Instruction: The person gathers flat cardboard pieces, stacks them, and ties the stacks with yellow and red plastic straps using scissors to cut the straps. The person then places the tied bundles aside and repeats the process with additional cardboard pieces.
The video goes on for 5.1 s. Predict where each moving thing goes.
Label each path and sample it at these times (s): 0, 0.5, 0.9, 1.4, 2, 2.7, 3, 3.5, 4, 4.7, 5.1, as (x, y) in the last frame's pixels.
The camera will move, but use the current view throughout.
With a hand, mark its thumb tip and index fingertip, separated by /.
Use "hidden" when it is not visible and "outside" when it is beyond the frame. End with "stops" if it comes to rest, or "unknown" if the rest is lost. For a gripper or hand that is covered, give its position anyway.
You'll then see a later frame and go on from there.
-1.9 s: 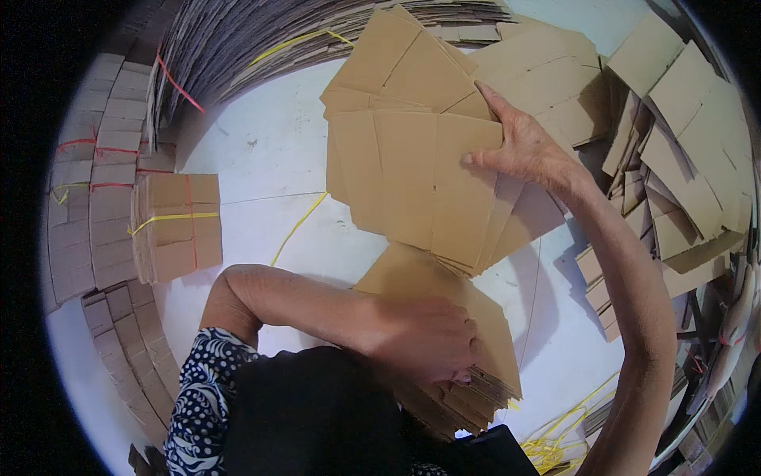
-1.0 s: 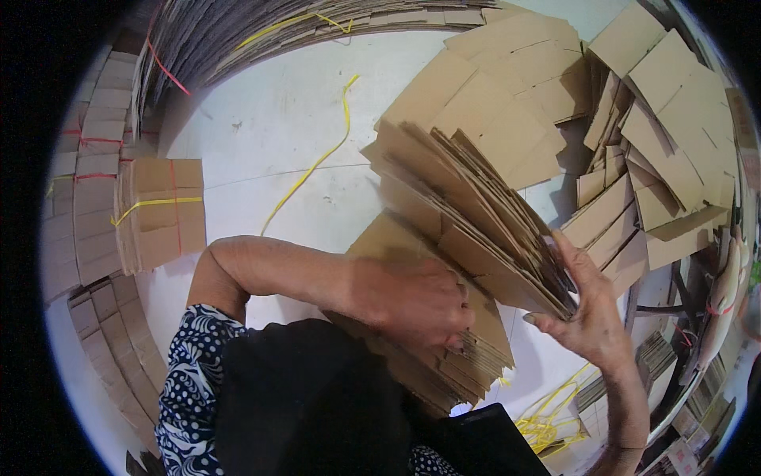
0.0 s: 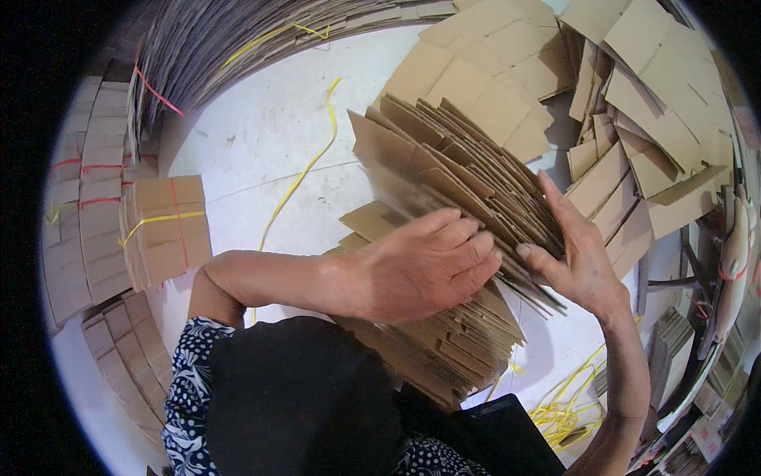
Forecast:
thick stack of flattened cardboard boxes: (428, 319) (429, 311) (427, 315) (437, 293) (456, 283) (436, 280) (441, 275) (438, 273) (436, 306) stops
bunch of flattened cardboard boxes: (461, 190) (459, 178) (464, 211) (481, 206) (494, 213) (456, 223) (460, 212) (470, 210) (477, 195) stops
left hand: (459, 291)/(493, 260) (443, 304)/(458, 290) (445, 300)/(455, 287) (459, 290)/(496, 223) (451, 276)/(488, 221) (355, 104)/(406, 123) (346, 139)/(391, 144) (352, 141)/(363, 110) (439, 324)/(476, 284) (450, 310)/(481, 265) (452, 308)/(472, 261)
right hand: (529, 252)/(548, 176) (529, 229)/(538, 162) (538, 277)/(541, 200) (583, 265)/(595, 220) (623, 264)/(579, 214) (616, 267)/(573, 213) (599, 267)/(569, 216) (520, 234)/(520, 208) (534, 201)/(537, 200) (533, 208)/(519, 186) (532, 204)/(519, 177)

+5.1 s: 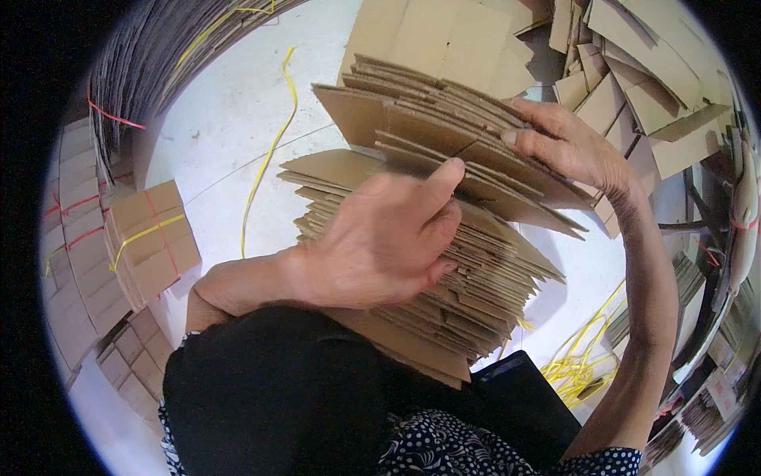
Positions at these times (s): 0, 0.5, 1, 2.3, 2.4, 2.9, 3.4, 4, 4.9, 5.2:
bunch of flattened cardboard boxes: (449, 137) (439, 129) (466, 166) (432, 142) (433, 141) (439, 144) (431, 140) (453, 155) (462, 160) (453, 163)
left hand: (436, 269)/(451, 213) (429, 272)/(451, 214) (436, 259)/(461, 205) (432, 253)/(432, 241) (428, 252)/(435, 239) (425, 242)/(448, 219) (419, 255)/(434, 239) (419, 261)/(423, 246) (428, 253)/(431, 235) (432, 247)/(442, 227)
right hand: (513, 141)/(496, 114) (509, 144)/(499, 109) (536, 209)/(528, 167) (505, 195)/(492, 140) (504, 193)/(492, 138) (508, 180)/(498, 123) (501, 188)/(515, 106) (530, 205)/(530, 132) (535, 188)/(544, 122) (516, 223)/(529, 141)

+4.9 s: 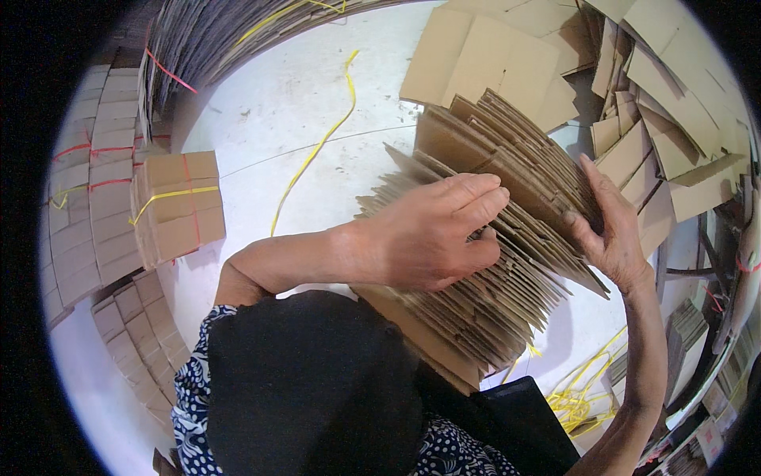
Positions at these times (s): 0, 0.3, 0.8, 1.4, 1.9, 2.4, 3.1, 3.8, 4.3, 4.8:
thick stack of flattened cardboard boxes: (458, 280) (461, 266) (463, 246) (482, 247) (473, 247) (464, 234) (484, 248) (458, 280) (454, 278) (458, 284)
bunch of flattened cardboard boxes: (509, 178) (503, 179) (501, 176) (514, 181) (507, 178) (495, 161) (513, 163) (520, 157) (504, 150) (522, 146)
left hand: (471, 255)/(478, 237) (475, 250)/(488, 232) (441, 92)/(471, 117) (410, 68)/(459, 94) (400, 72)/(448, 97) (394, 74)/(435, 95) (492, 274)/(528, 221) (450, 306)/(494, 259) (446, 303)/(494, 260) (455, 300)/(497, 257)
right hand: (569, 211)/(583, 155) (550, 239)/(569, 169) (550, 240)/(571, 173) (643, 225)/(600, 178) (630, 225)/(593, 179) (565, 220)/(567, 175) (565, 213)/(553, 182) (585, 180)/(579, 148) (560, 207)/(578, 143) (581, 163)/(591, 120)

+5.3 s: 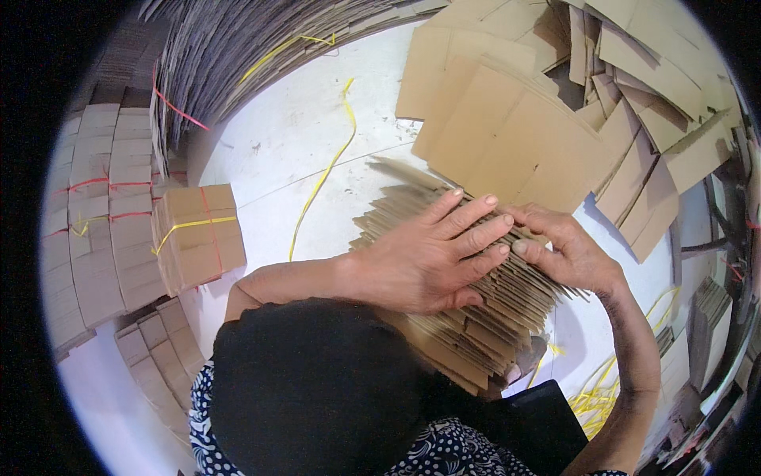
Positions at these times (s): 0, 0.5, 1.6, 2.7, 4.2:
thin bunch of flattened cardboard boxes: hidden (498, 184) (475, 163) (502, 163) (509, 158)
left hand: (463, 296)/(499, 252) (465, 298)/(498, 251) (483, 271)/(513, 217) (480, 280)/(506, 230) (462, 300)/(482, 259)
right hand: (518, 246)/(505, 206) (543, 197)/(531, 175) (535, 204)/(520, 165) (548, 180)/(544, 136) (546, 252)/(541, 231)

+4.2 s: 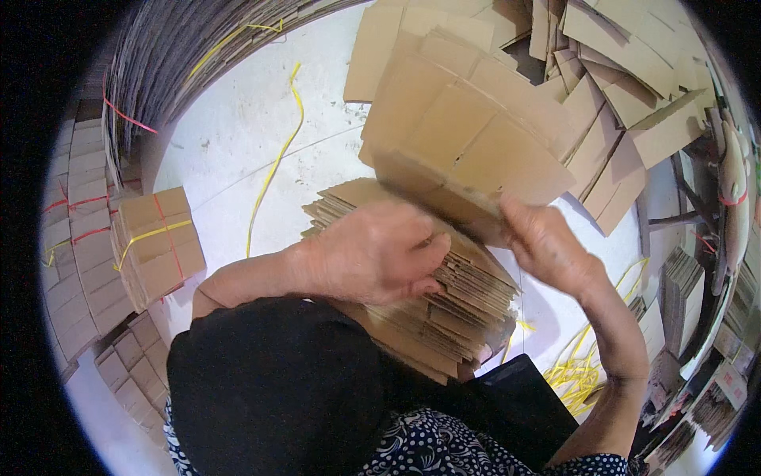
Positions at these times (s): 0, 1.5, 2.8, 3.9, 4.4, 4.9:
thick stack of flattened cardboard boxes: (414, 280) (418, 276) (423, 256) (423, 238) (433, 244) (428, 244)
thin bunch of flattened cardboard boxes: (464, 137) (457, 138) (455, 119) hidden hidden hidden
left hand: (422, 290)/(440, 245) (430, 277)/(451, 231) (433, 280)/(453, 236) (443, 268)/(471, 204) (444, 263)/(458, 200) (440, 253)/(450, 186)
right hand: (508, 232)/(502, 211) (535, 194)/(541, 161) (522, 122)/(532, 85) (496, 200)/(501, 131) (515, 157)/(509, 118) (510, 164)/(507, 122)

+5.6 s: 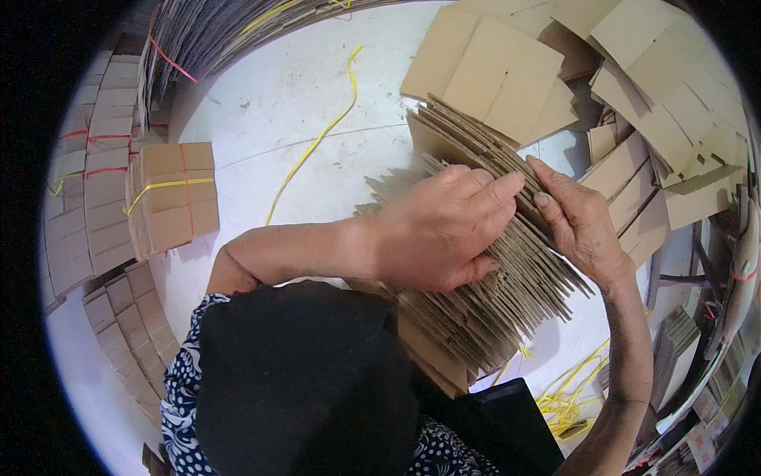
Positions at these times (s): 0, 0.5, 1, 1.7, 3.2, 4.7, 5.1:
thick stack of flattened cardboard boxes: (470, 256) (474, 258) (470, 259) (463, 237) (474, 269) (461, 236) (461, 248)
flat creased cardboard piece: (482, 69) (482, 69) (482, 69) (482, 69) (482, 69) (456, 84) (446, 91)
left hand: (481, 266)/(516, 210) (493, 231)/(521, 193) (425, 63)/(450, 57) (406, 86)/(452, 98) (515, 257)/(514, 207) (495, 281)/(505, 246) (482, 290)/(495, 259)
right hand: (538, 206)/(538, 164) (552, 203)/(543, 168) (551, 218)/(546, 179) (620, 197)/(575, 151) (547, 235)/(533, 205) (498, 67)/(526, 49) (496, 81)/(522, 79)

